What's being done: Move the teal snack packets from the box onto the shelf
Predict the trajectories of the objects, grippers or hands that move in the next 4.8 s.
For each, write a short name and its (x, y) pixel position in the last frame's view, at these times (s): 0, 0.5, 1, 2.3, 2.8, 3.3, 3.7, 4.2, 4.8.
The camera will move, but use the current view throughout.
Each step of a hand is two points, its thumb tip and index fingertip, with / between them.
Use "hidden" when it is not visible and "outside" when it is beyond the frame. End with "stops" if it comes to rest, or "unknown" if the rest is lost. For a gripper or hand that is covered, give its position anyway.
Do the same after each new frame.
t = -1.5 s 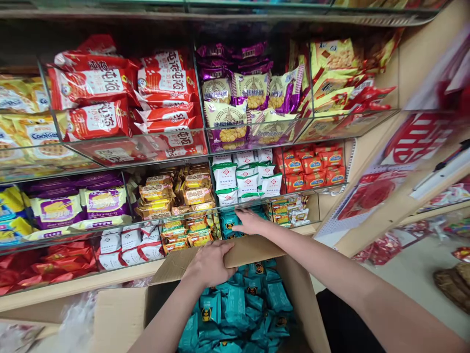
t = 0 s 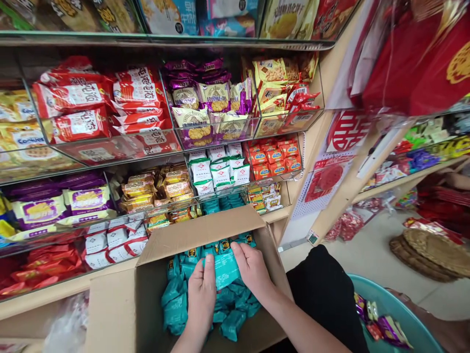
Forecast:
open cardboard box: (206, 284) (206, 284) (206, 284) (213, 263) (212, 255) (208, 277) (211, 297) (212, 298) (215, 294)
teal snack packet: hidden hidden hidden hidden hidden hidden hidden (255, 272) (235, 286)
left hand: (214, 259)/(216, 270) (210, 252)/(223, 252) (227, 264)/(215, 242) (200, 254)/(204, 233) (200, 257)/(204, 233) (200, 252)/(204, 232) (205, 251)/(205, 231) (207, 253)/(206, 232) (225, 271)/(225, 284)
right hand: (235, 244)/(238, 262) (233, 274)/(228, 263) (239, 266)/(236, 265) unknown

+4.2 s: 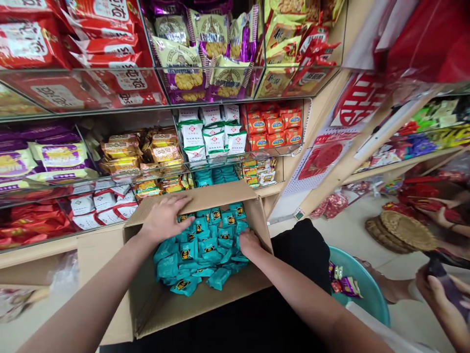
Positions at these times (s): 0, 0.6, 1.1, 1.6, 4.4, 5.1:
open cardboard box: (197, 257) (199, 253) (199, 253) (199, 253) (197, 235) (197, 256)
teal snack packet: (241, 238) (219, 247) (223, 241) (215, 236) hidden hidden
left hand: (194, 218)/(194, 199) (210, 234)/(210, 245) (206, 227)/(216, 238) (208, 229)/(202, 209) (187, 216)/(192, 199) (191, 216)/(193, 197)
right hand: (244, 240)/(241, 236) (226, 231)/(229, 246) (239, 228)/(234, 239) (234, 235)/(232, 223) unknown

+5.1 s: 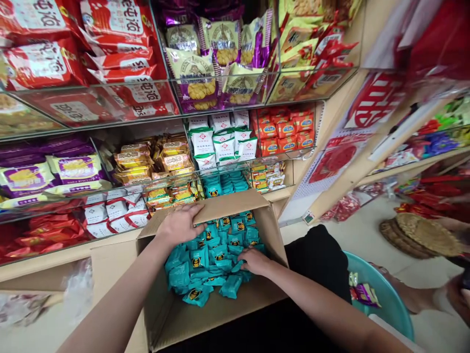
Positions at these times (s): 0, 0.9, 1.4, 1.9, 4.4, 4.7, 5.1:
open cardboard box: (213, 267) (216, 261) (216, 261) (216, 261) (213, 245) (212, 264) (211, 266)
teal snack packet: (239, 265) (231, 254) (235, 257) (234, 249) hidden hidden hidden
left hand: (204, 224)/(205, 205) (212, 239)/(213, 254) (227, 245)/(229, 234) (235, 250)/(226, 231) (192, 223)/(196, 208) (198, 225)/(194, 210) (197, 227)/(197, 208)
right hand: (241, 269)/(238, 263) (242, 236)/(245, 247) (240, 283)/(239, 272) (241, 256)/(242, 244) unknown

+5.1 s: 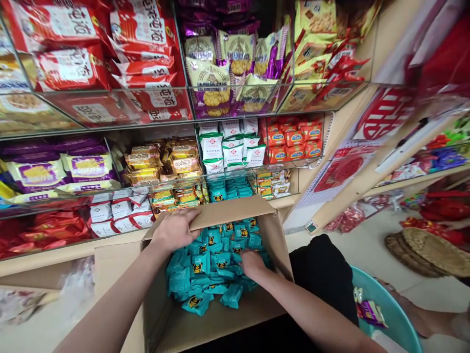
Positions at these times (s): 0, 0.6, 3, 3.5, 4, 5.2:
open cardboard box: (214, 273) (215, 278) (213, 260) (215, 255) (215, 259) (218, 274)
left hand: (202, 231)/(202, 212) (228, 249)/(226, 267) (202, 228)/(203, 211) (200, 228)/(202, 211) (201, 226)/(203, 211) (219, 254)/(213, 239)
right hand: (242, 262)/(241, 259) (257, 239)/(256, 252) unknown

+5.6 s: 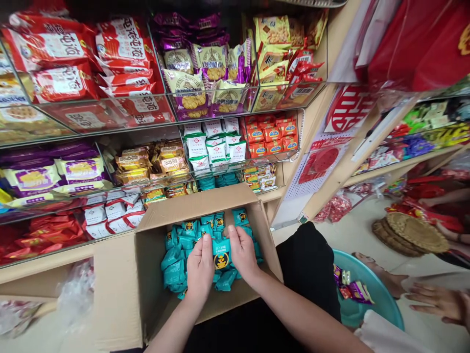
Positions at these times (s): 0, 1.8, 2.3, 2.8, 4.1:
open cardboard box: (204, 258) (203, 246) (204, 245) (204, 253) (201, 251)
teal snack packet: (221, 254) hidden hidden (229, 183) hidden
left hand: (211, 238)/(211, 254) (192, 221)/(196, 205) (191, 220)/(196, 205) (191, 220)/(195, 206) (206, 236)/(208, 233)

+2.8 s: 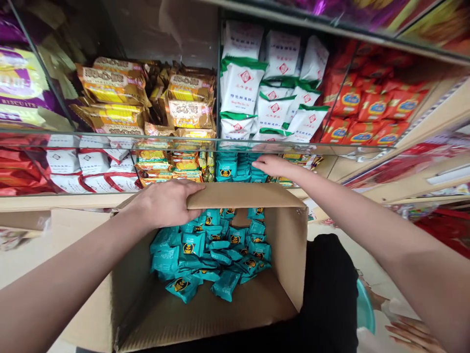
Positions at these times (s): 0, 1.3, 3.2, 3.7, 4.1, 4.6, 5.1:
open cardboard box: (209, 263) (214, 288) (210, 262) (212, 258) (211, 259) (208, 266) (210, 275)
left hand: (198, 209)/(206, 186) (227, 266)/(228, 251) (195, 193)/(192, 192) (195, 192)/(191, 189) stops
right hand: (255, 163)/(259, 171) (244, 277)/(245, 267) unknown

